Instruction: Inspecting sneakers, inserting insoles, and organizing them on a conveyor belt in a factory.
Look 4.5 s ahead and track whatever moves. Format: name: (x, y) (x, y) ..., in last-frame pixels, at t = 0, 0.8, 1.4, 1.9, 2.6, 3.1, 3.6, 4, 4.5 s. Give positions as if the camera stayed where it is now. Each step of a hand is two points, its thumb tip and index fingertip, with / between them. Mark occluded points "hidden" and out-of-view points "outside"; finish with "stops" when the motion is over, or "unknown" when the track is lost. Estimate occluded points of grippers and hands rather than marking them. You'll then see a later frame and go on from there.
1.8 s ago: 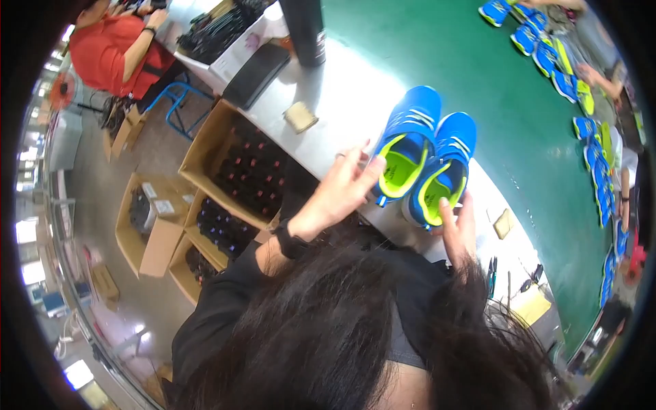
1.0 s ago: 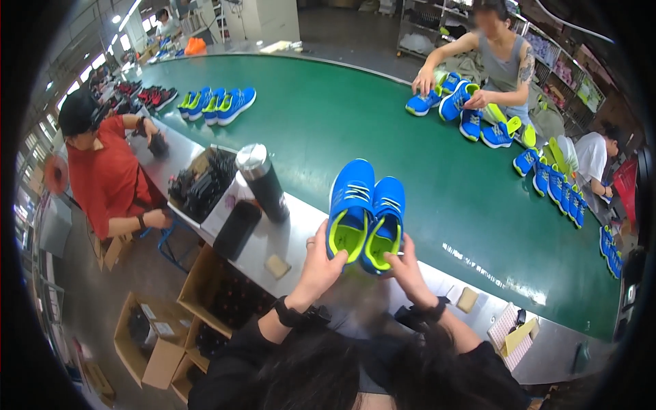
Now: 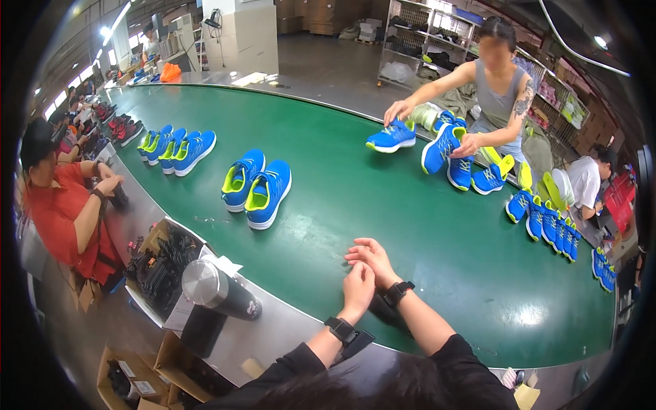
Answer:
blue and lime sneaker (left foot): (393, 137) (393, 137) (394, 177) outside outside outside stops
blue and lime sneaker (right foot): (441, 150) (441, 150) (415, 170) (441, 328) (440, 389) (437, 408) outside outside (442, 395)
left hand: (369, 268)/(369, 274) (384, 277)/(383, 278) (384, 273)/(381, 275) (377, 366)/(352, 327) (369, 401)/(357, 373) (462, 409)/(445, 379) outside/(463, 386) outside/(481, 393) outside/(446, 394)
right hand: (359, 247)/(356, 241) (370, 163)/(378, 155) (402, 195)/(411, 186) (471, 342)/(464, 326) (484, 400)/(489, 382) (463, 403)/(458, 400) (481, 399)/(473, 394) (494, 365)/(494, 365) (495, 358)/(494, 361)

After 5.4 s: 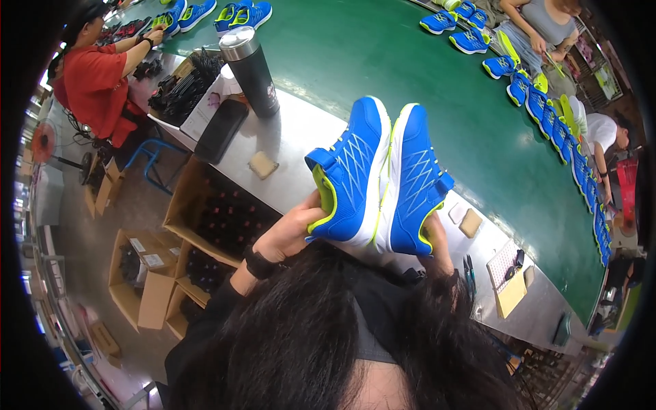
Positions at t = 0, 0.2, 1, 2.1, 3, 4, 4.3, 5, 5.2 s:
blue and lime sneaker (left foot): (352, 172) (343, 155) (357, 175) (324, 30) (245, 14) stops
blue and lime sneaker (right foot): (412, 180) (418, 169) (406, 182) (372, 25) (271, 10) stops
blue and lime sneaker (left foot): (439, 23) (439, 23) (439, 23) (439, 23) (439, 23) (467, 80) (478, 156) (408, 215) (411, 210)
blue and lime sneaker (right foot): (469, 41) (469, 41) (469, 41) (469, 41) (469, 41) (476, 58) (513, 208) (448, 223) (448, 221)
left hand: (333, 208)/(340, 184) (314, 207)/(311, 164) (325, 204)/(333, 182) (321, 189)/(317, 176) (330, 190)/(329, 176) (328, 209)/(329, 196) (338, 198)/(335, 175) (385, 250)/(375, 205) (374, 239)/(369, 204)
right hand: (410, 222)/(408, 198) (431, 212)/(438, 175) (440, 206)/(430, 183) (323, 50)/(336, 29) (428, 19)/(435, 19) (482, 96)/(481, 74) (502, 149)/(484, 121) (430, 246)/(454, 219) (435, 245)/(448, 213)

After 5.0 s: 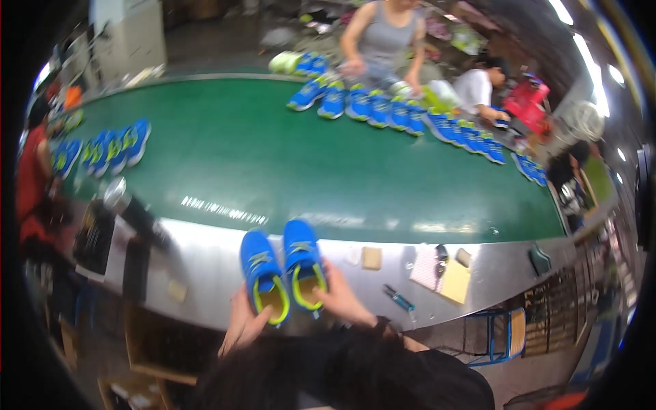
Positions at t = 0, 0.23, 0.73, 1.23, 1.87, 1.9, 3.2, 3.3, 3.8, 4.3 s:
blue and lime sneaker (left foot): (263, 275) (267, 270) (253, 271) (231, 269) (247, 280) (246, 278) (239, 275) (238, 275) (233, 279) (242, 272)
blue and lime sneaker (right foot): (304, 264) (301, 262) (302, 255) (307, 250) (298, 270) (298, 267) (282, 274) (282, 274) (286, 285) (289, 277)
left hand: (272, 310)/(248, 278) (257, 305)/(246, 280) (248, 300)/(254, 280) (230, 307)/(213, 272) (243, 302)/(231, 284) (243, 300)/(234, 284) (240, 291)/(247, 291) (246, 290)/(253, 291) (245, 277)/(248, 270) (248, 289)/(233, 261)
right hand: (313, 289)/(323, 257) (315, 286)/(316, 255) (316, 282)/(302, 266) (331, 278)/(326, 239) (318, 277)/(315, 258) (320, 272)/(314, 259) (293, 288)/(284, 284) (293, 286)/(285, 283) (286, 273)/(284, 264) (302, 288)/(300, 259)

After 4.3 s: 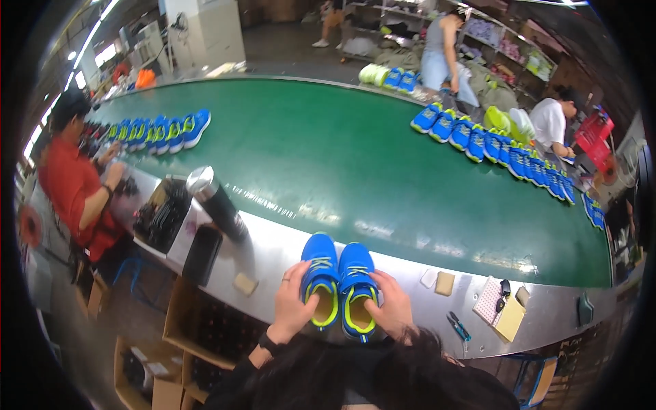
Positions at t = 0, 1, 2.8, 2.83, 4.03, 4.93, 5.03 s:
blue and lime sneaker (left foot): (320, 277) (334, 270) (351, 374) (351, 374) (365, 299) (352, 294) (352, 294)
blue and lime sneaker (right foot): (358, 288) (355, 270) (392, 366) (392, 366) (391, 286) (385, 289) (386, 290)
left hand: (316, 292)/(307, 264) (312, 285)/(300, 259) (260, 110)/(260, 96) (257, 113)/(257, 99) (356, 267)/(348, 247) (332, 271)/(325, 252) (325, 269)/(325, 255)
right hand: (369, 300)/(374, 273) (359, 281)/(369, 257) (262, 313)/(251, 288) (256, 312)/(245, 293) (403, 305)/(401, 302) (407, 286)/(405, 276) (407, 287)/(405, 276)

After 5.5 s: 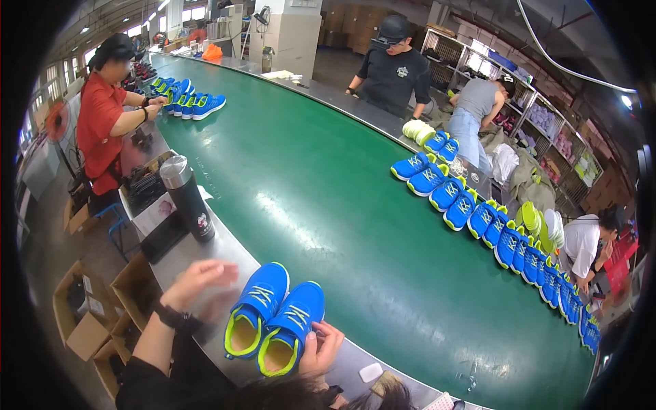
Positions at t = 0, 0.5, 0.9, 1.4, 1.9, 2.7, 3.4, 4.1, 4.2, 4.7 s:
blue and lime sneaker (left foot): (256, 309) (261, 313) (266, 323) (272, 337) stops
blue and lime sneaker (right foot): (291, 327) (295, 331) (304, 338) (307, 343) (313, 350) (316, 353) (319, 354) (323, 357) (325, 359) (332, 362)
left hand: (224, 267)/(236, 266) (263, 276)/(276, 266) (261, 284)/(277, 273) (251, 272)/(268, 269) (254, 277)/(272, 274) (257, 281)/(273, 279) unknown
right hand: (311, 333)/(316, 324) (315, 337)/(319, 328) (322, 345)/(322, 341) (325, 353)/(327, 348) (334, 363)/(331, 346) (349, 362)/(348, 348) (337, 357)/(342, 351) (333, 360)/(343, 354) (335, 361)/(344, 356) (344, 365)/(352, 360)

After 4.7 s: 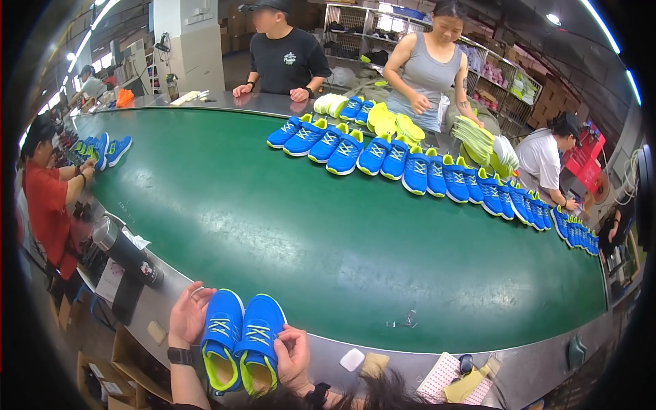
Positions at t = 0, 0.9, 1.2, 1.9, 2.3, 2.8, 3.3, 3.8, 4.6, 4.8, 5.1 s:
blue and lime sneaker (left foot): (222, 337) (222, 337) (222, 337) (222, 337) (222, 337) (255, 350) (270, 341) (270, 344) (269, 347) stops
blue and lime sneaker (right foot): (261, 341) (272, 346) (276, 348) (285, 353) (286, 356) (297, 364) stops
left hand: (186, 288)/(199, 284) (192, 293)/(206, 288) (194, 295)/(209, 290) (202, 301)/(215, 295) (201, 304)/(214, 297) (211, 313)/(223, 304) (227, 322)/(237, 308) (239, 336)/(243, 316) stops
right hand: (274, 341)/(281, 335) (286, 345)/(291, 340) (289, 346)/(294, 341) (298, 352)/(305, 345) (299, 352)/(305, 347) (313, 356)/(318, 350) (317, 348)/(322, 343) (317, 346)/(324, 343) (316, 345)/(323, 341) (339, 299)/(351, 277) (431, 149)/(443, 176)

